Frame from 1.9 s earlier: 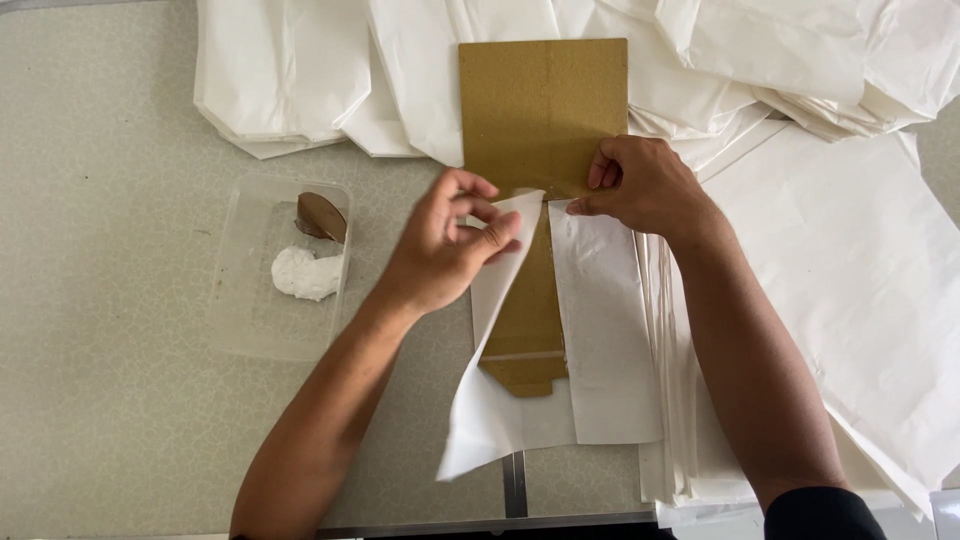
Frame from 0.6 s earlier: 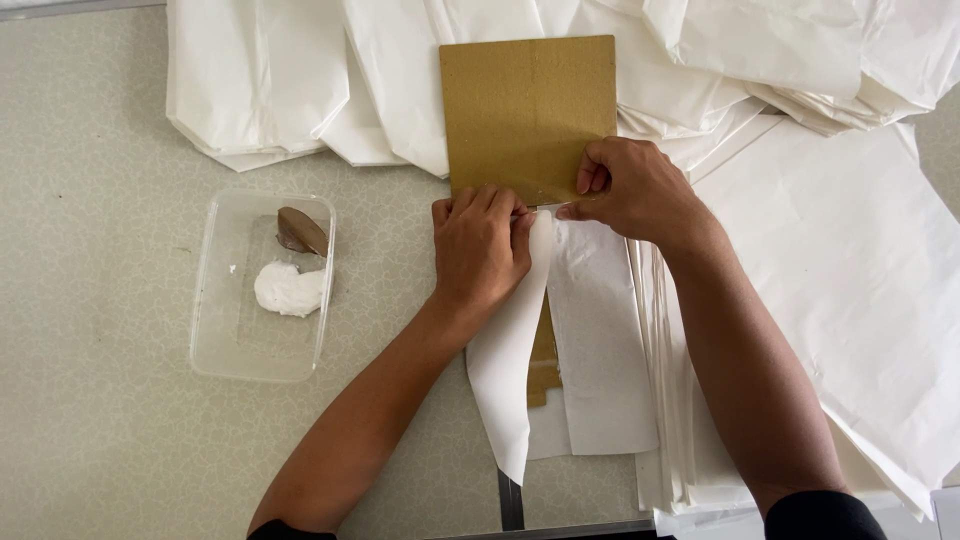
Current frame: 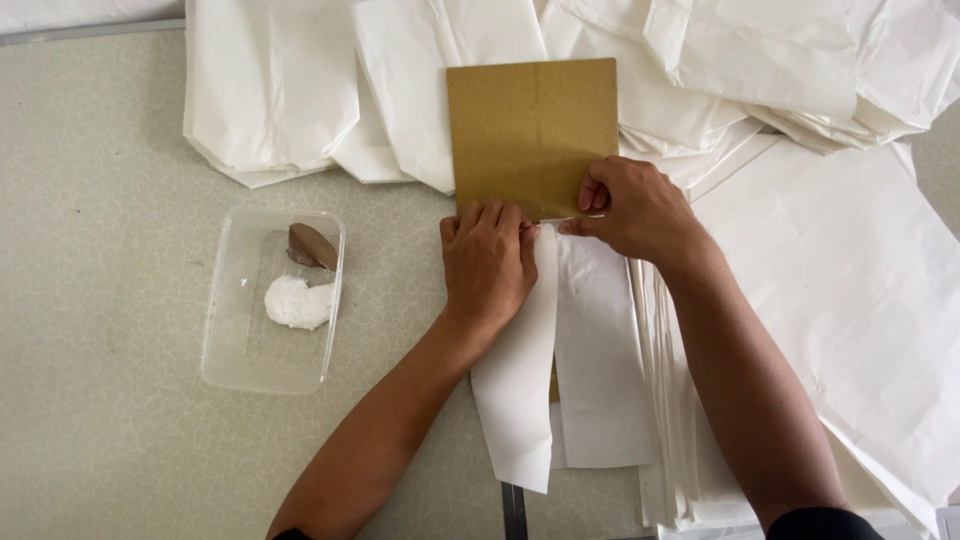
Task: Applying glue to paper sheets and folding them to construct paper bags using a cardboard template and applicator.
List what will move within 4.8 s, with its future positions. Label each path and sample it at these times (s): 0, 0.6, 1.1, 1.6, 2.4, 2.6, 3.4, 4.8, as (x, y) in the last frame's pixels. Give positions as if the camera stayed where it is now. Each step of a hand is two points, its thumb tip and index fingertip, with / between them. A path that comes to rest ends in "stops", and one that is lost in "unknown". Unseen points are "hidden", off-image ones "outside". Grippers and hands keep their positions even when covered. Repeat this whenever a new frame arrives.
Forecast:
left hand: (529, 231)/(524, 231) (528, 229)/(524, 226) (524, 226)/(520, 228) (545, 234)/(535, 231) (567, 356)/(545, 257) (567, 355)/(544, 256) (566, 353)/(548, 248) (563, 340)/(532, 244)
right hand: (570, 234)/(588, 213) (568, 233)/(584, 214) (569, 233)/(583, 216) (569, 234)/(585, 215) (570, 235)/(584, 214) (575, 231)/(581, 211) (553, 458)/(570, 376) (552, 284)/(552, 228)

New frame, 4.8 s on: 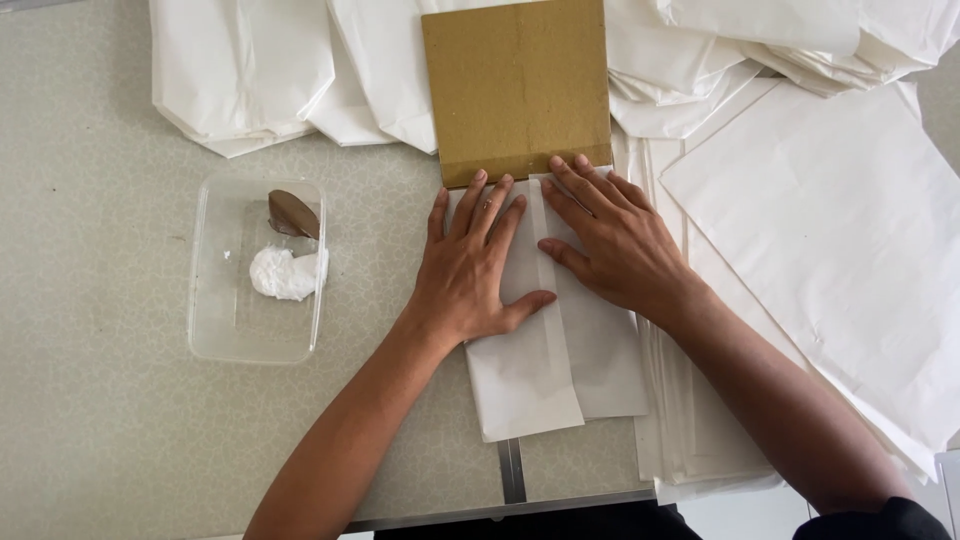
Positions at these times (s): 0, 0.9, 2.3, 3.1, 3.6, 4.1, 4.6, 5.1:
white paper sheet: (550, 303) (549, 303) (541, 298) (514, 309) stops
brown cardboard template: (522, 129) (522, 129) (524, 126) (501, 135) stops
left hand: (556, 300)/(521, 203) (511, 260)/(489, 188) (443, 204)/(484, 175) (520, 246)/(560, 217) (535, 255)/(562, 208) (541, 245)/(563, 205) (527, 223)/(533, 222) (533, 226)/(532, 225)
right hand: (543, 243)/(541, 185) (538, 245)/(536, 181) (464, 466)/(461, 408) (584, 253)/(579, 210) (569, 316)/(586, 292) (577, 497)/(652, 493) (515, 424)/(553, 408) (536, 364)/(548, 357)

